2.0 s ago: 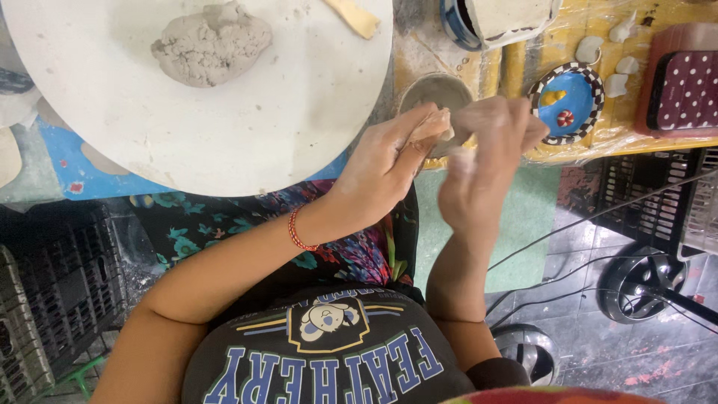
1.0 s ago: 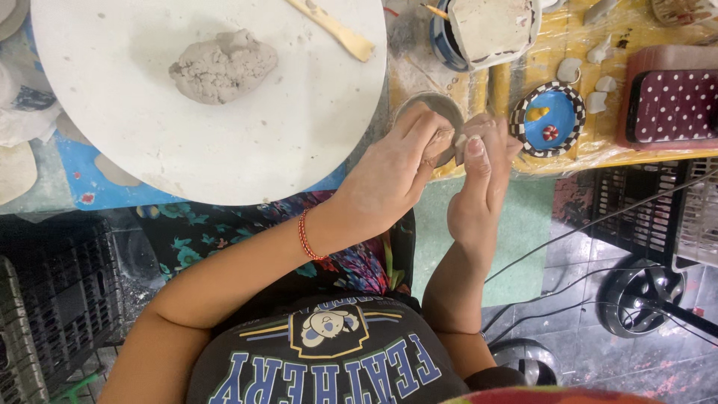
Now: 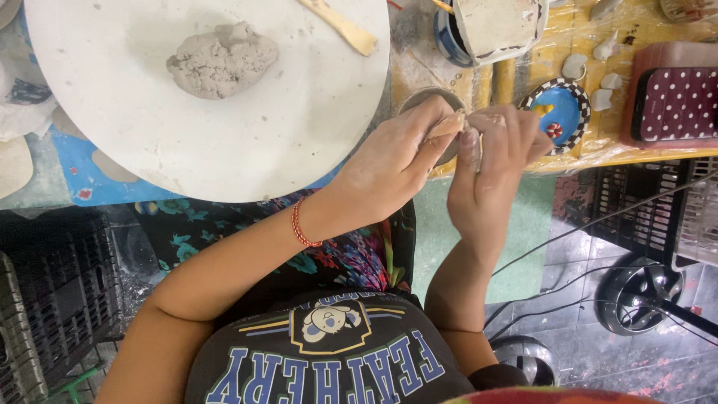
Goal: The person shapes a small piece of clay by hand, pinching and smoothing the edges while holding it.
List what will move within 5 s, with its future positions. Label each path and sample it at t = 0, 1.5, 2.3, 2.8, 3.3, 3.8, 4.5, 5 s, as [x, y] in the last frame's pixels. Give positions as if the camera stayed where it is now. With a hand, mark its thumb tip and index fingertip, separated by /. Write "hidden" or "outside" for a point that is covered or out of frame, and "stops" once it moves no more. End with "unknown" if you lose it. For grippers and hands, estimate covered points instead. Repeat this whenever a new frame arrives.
pale clay slab dish: [499, 27] [499, 27] [499, 27] [499, 27] [496, 2] [521, 15] [415, 156] [398, 149]
left hand: [461, 141]/[465, 123] [461, 169]/[473, 128] [450, 125]/[442, 136] [438, 145]/[457, 111] [441, 161]/[458, 126] [444, 141]/[442, 73] [398, 153]/[407, 100] [397, 137]/[391, 107]
right hand: [464, 126]/[463, 125] [467, 161]/[466, 148] [431, 140]/[457, 128] [484, 104]/[498, 88] [448, 45]/outside [470, 63]/[592, 13] [536, 153]/[479, 160] [492, 153]/[457, 148]

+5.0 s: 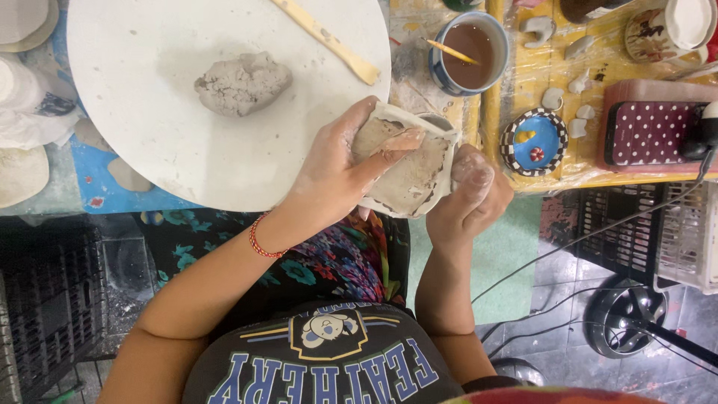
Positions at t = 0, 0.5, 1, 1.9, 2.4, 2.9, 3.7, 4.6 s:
pale clay slab dish: [406, 162] [395, 148] [399, 178] [413, 125] [415, 138] [411, 132] [410, 135] [409, 141]
left hand: [403, 153]/[395, 127] [393, 128]/[390, 105] [410, 171]/[395, 125] [406, 129]/[391, 101] [417, 132]/[389, 112] [412, 122]/[382, 92] [420, 132]/[387, 100] [417, 144]/[384, 113]
right hand: [486, 168]/[453, 166] [450, 147]/[454, 143] [457, 156]/[440, 157] [489, 152]/[460, 142] [466, 139]/[449, 149] [466, 131]/[448, 149] [451, 126]/[448, 131] [467, 133]/[453, 137]

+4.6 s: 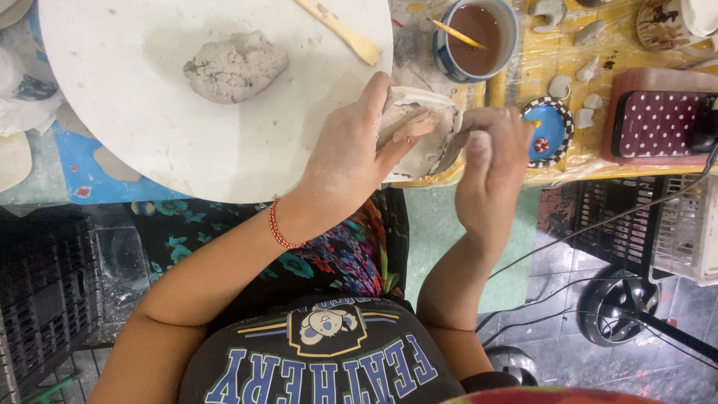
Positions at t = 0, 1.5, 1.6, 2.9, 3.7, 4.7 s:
left hand: [424, 136]/[390, 102] [437, 127]/[420, 80] [433, 127]/[417, 82] [418, 119]/[420, 100] [428, 131]/[424, 66] [428, 145]/[421, 83]
right hand: [478, 125]/[462, 128] [463, 118]/[459, 136] [464, 116]/[463, 129] [447, 112]/[448, 126] [457, 129]/[450, 133] [449, 147]/[467, 141]

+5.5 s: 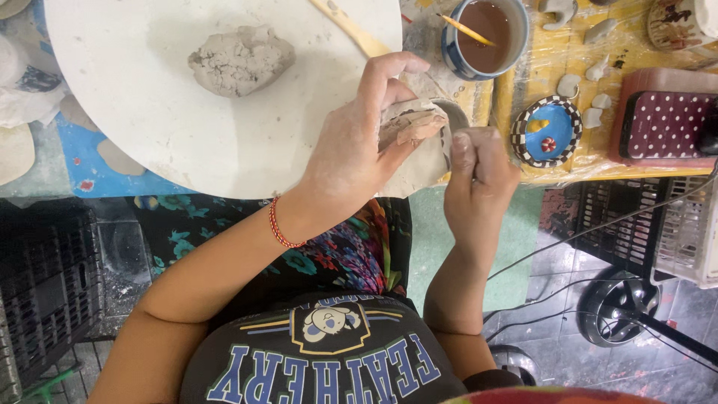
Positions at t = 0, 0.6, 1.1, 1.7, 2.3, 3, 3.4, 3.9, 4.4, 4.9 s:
pale clay slab dish: [413, 144] [409, 148] [413, 148] [414, 148] [419, 142] [414, 126] [424, 132] [416, 129] stops
left hand: [436, 128]/[409, 69] [432, 121]/[410, 80] [436, 120]/[406, 82] [436, 121]/[413, 70] [444, 115]/[410, 81] [426, 128]/[417, 83] [433, 148]/[421, 91] [424, 143]/[409, 83] stops
right hand: [461, 133]/[457, 142] [441, 126]/[443, 133] [458, 120]/[454, 140] [456, 128]/[441, 140] [465, 125]/[438, 123] [456, 131]/[449, 131] [462, 132]/[461, 127] [464, 136]/[454, 129] [454, 128]/[456, 123] [462, 136]/[460, 129]

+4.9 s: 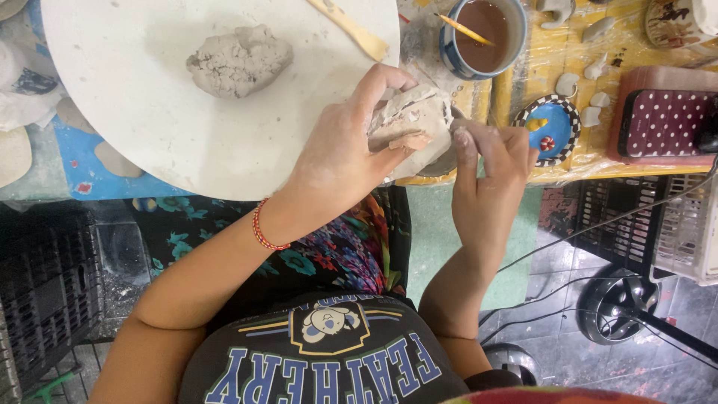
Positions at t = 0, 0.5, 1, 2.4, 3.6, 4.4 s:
pale clay slab dish: [413, 128] [414, 136] [414, 134] [408, 153] [414, 139] [430, 142]
left hand: [424, 141]/[406, 87] [425, 154]/[423, 100] [426, 146]/[419, 95] [425, 173]/[417, 131] [423, 145]/[404, 112] [427, 145]/[415, 117]
right hand: [460, 134]/[458, 128] [442, 137]/[444, 129] [452, 127]/[454, 125] [441, 134]/[449, 141] [460, 138]/[447, 135] [484, 135]/[463, 134]

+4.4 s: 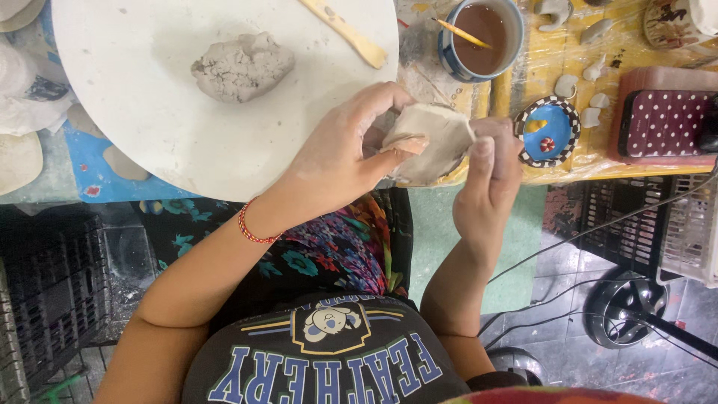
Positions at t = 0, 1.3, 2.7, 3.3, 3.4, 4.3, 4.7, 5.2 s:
pale clay slab dish: [429, 144] [416, 142] [411, 146] [408, 151] [407, 151] [411, 145] [404, 143] [409, 149]
left hand: [425, 147]/[413, 119] [421, 149]/[415, 112] [417, 155]/[405, 126] [415, 158]/[405, 128] [413, 159]/[407, 128] [425, 149]/[407, 113] [420, 147]/[402, 111] [422, 140]/[404, 110]
right hand: [483, 136]/[462, 135] [451, 130]/[454, 123] [454, 140]/[448, 132] [453, 142]/[448, 144] [464, 144]/[449, 138] [457, 137]/[450, 140] [447, 147]/[440, 149] [448, 149]/[429, 131]

